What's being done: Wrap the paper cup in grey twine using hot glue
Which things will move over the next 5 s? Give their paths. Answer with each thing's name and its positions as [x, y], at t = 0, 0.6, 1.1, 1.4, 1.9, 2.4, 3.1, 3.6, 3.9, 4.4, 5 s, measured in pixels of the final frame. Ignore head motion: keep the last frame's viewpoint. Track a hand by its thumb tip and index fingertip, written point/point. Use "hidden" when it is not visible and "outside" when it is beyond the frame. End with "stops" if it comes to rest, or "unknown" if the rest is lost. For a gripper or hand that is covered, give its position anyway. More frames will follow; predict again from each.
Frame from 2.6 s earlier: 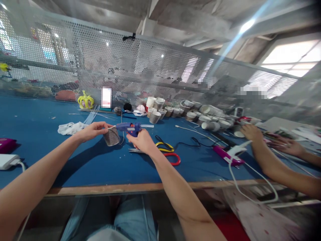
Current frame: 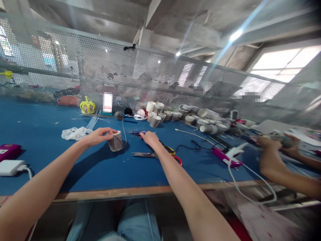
twine-wrapped paper cup: [116, 141] [116, 142] [119, 146] [118, 147] [118, 148] [117, 148] [116, 149] [116, 149] [116, 149] [116, 149] [117, 140]
left hand: [114, 136]/[111, 139] [114, 137]/[111, 139] [116, 139]/[114, 142] [116, 140]/[114, 143] [115, 140]/[115, 143] [112, 142]/[115, 140] [120, 144]/[117, 145] [119, 145]/[116, 146] [120, 145]/[117, 146] [119, 142]/[117, 144] [116, 136]/[114, 138]

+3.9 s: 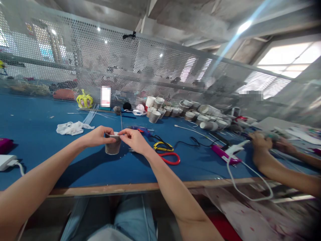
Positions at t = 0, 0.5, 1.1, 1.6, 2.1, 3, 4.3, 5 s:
twine-wrapped paper cup: [112, 145] [112, 144] [113, 135] stops
blue hot glue gun: [142, 131] [142, 131] [142, 131] [142, 131] [140, 128] [133, 130] stops
left hand: [116, 140]/[114, 141] [115, 137]/[113, 139] [113, 131]/[111, 133] [114, 133]/[112, 136] [113, 133]/[110, 136] [112, 130]/[110, 132] stops
right hand: [121, 137]/[118, 136] [120, 137]/[118, 138] [117, 147]/[117, 150] [139, 123]/[137, 123] [141, 131]/[143, 131] [129, 136]/[131, 141] stops

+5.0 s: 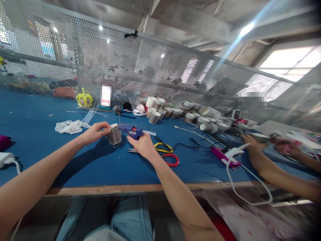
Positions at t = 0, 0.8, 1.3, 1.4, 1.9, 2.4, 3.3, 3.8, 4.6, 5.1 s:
twine-wrapped paper cup: [114, 135] [114, 136] [114, 135] [115, 136] [114, 135] [114, 135] [114, 135] [115, 137] [116, 143] [114, 144]
blue hot glue gun: [132, 131] [131, 132] [131, 132] [132, 131] [134, 130] [143, 123] [146, 134] stops
grey twine strand: [120, 123] [120, 123] [120, 123] [120, 123] [120, 123] [120, 123] [120, 126] stops
left hand: [111, 130]/[110, 132] [111, 130]/[109, 132] [111, 130]/[109, 132] [111, 130]/[110, 132] [112, 130]/[109, 133] [112, 131]/[110, 133] [113, 132]/[112, 134] [115, 135]/[113, 137] [114, 137]/[113, 139] [113, 139]/[114, 137]
right hand: [129, 136]/[131, 142] [127, 138]/[128, 141] [128, 137]/[129, 141] [128, 136]/[130, 142] [130, 135]/[134, 143] [137, 128]/[139, 129] [110, 143]/[117, 140] [123, 131]/[125, 134] [124, 133]/[121, 132] [121, 134]/[118, 136]

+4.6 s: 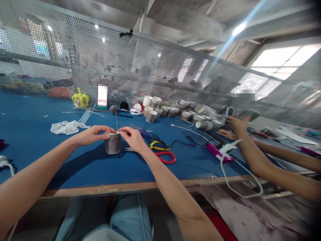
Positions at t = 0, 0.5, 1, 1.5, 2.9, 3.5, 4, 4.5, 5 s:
twine-wrapped paper cup: [113, 143] [111, 144] [110, 144] [110, 143] [114, 139] [113, 138] [114, 139] [113, 138] [112, 135]
blue hot glue gun: [143, 134] [143, 134] [143, 134] [143, 134] [143, 134] [143, 134] [139, 132] [143, 120] [128, 128]
left hand: [110, 137]/[110, 139] [110, 139]/[111, 137] [114, 139]/[109, 140] [113, 135]/[110, 138] [111, 134]/[109, 135] [111, 134]/[110, 136] [111, 135]/[109, 137] [111, 134]/[109, 136] [108, 130]/[107, 133]
right hand: [121, 132]/[118, 131] [118, 133]/[115, 135] [117, 134]/[114, 136] [118, 135]/[114, 134] [116, 139]/[120, 137] [115, 143]/[117, 145] [142, 131]/[147, 135] [137, 127]/[139, 128] [126, 135]/[129, 142]

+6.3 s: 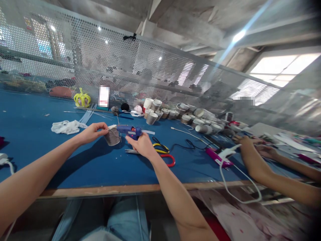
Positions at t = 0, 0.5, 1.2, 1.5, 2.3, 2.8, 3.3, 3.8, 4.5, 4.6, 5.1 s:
twine-wrapped paper cup: [112, 136] [113, 136] [113, 136] [112, 136] [113, 136] [112, 136] [112, 137] [115, 140] [113, 143] stops
blue hot glue gun: [130, 131] [132, 130] [132, 130] [130, 131] [139, 124] [139, 129] [145, 134] stops
grey twine strand: [120, 134] [120, 134] [120, 134] [120, 134] [120, 134] [120, 134] [120, 126] stops
left hand: [109, 131]/[108, 133] [108, 131]/[107, 133] [109, 131]/[107, 133] [109, 131]/[108, 133] [108, 131]/[107, 134] [109, 132]/[108, 134] [110, 134]/[110, 136] [112, 137]/[112, 138] [111, 137]/[110, 140] [111, 137]/[111, 139] [109, 136]/[111, 134]
right hand: [127, 136]/[131, 144] [128, 136]/[132, 144] [128, 136]/[131, 144] [126, 137]/[129, 144] [135, 130]/[136, 133] [136, 130]/[140, 136] [114, 140]/[119, 138] [124, 135]/[124, 136] [122, 135]/[119, 136] stops

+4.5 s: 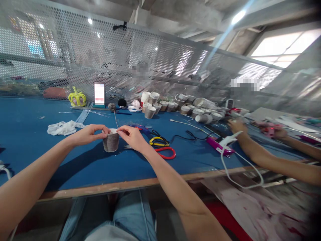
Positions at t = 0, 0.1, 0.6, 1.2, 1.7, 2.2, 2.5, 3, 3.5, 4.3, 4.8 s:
twine-wrapped paper cup: [111, 141] [110, 141] [110, 140] [109, 141] [108, 141] [109, 137] [110, 137] [109, 138] [108, 137] [110, 133] [110, 133]
blue hot glue gun: [142, 129] [142, 129] [142, 129] [142, 129] [142, 129] [142, 129] [142, 129] [142, 129] [136, 113] [126, 125] [122, 128]
grey twine strand: [117, 125] [117, 125] [116, 124] [115, 123] [115, 123] [112, 130] [110, 143] [110, 140] stops
left hand: [108, 135]/[107, 138] [107, 135]/[108, 137] [106, 134]/[108, 132] [112, 134]/[111, 132] [110, 135]/[111, 135] [109, 131]/[108, 132] [108, 130]/[108, 131] [107, 132]/[107, 133] [105, 132]/[105, 134] [106, 129]/[105, 130] [106, 129]/[105, 130]
right hand: [119, 132]/[116, 133] [118, 132]/[116, 134] [117, 132]/[114, 134] [114, 132]/[112, 134] [114, 133]/[111, 134] [116, 138]/[117, 144] [114, 158]/[113, 164] [145, 126]/[148, 129] [141, 126]/[140, 123] [125, 132]/[129, 138] [124, 134]/[130, 140]

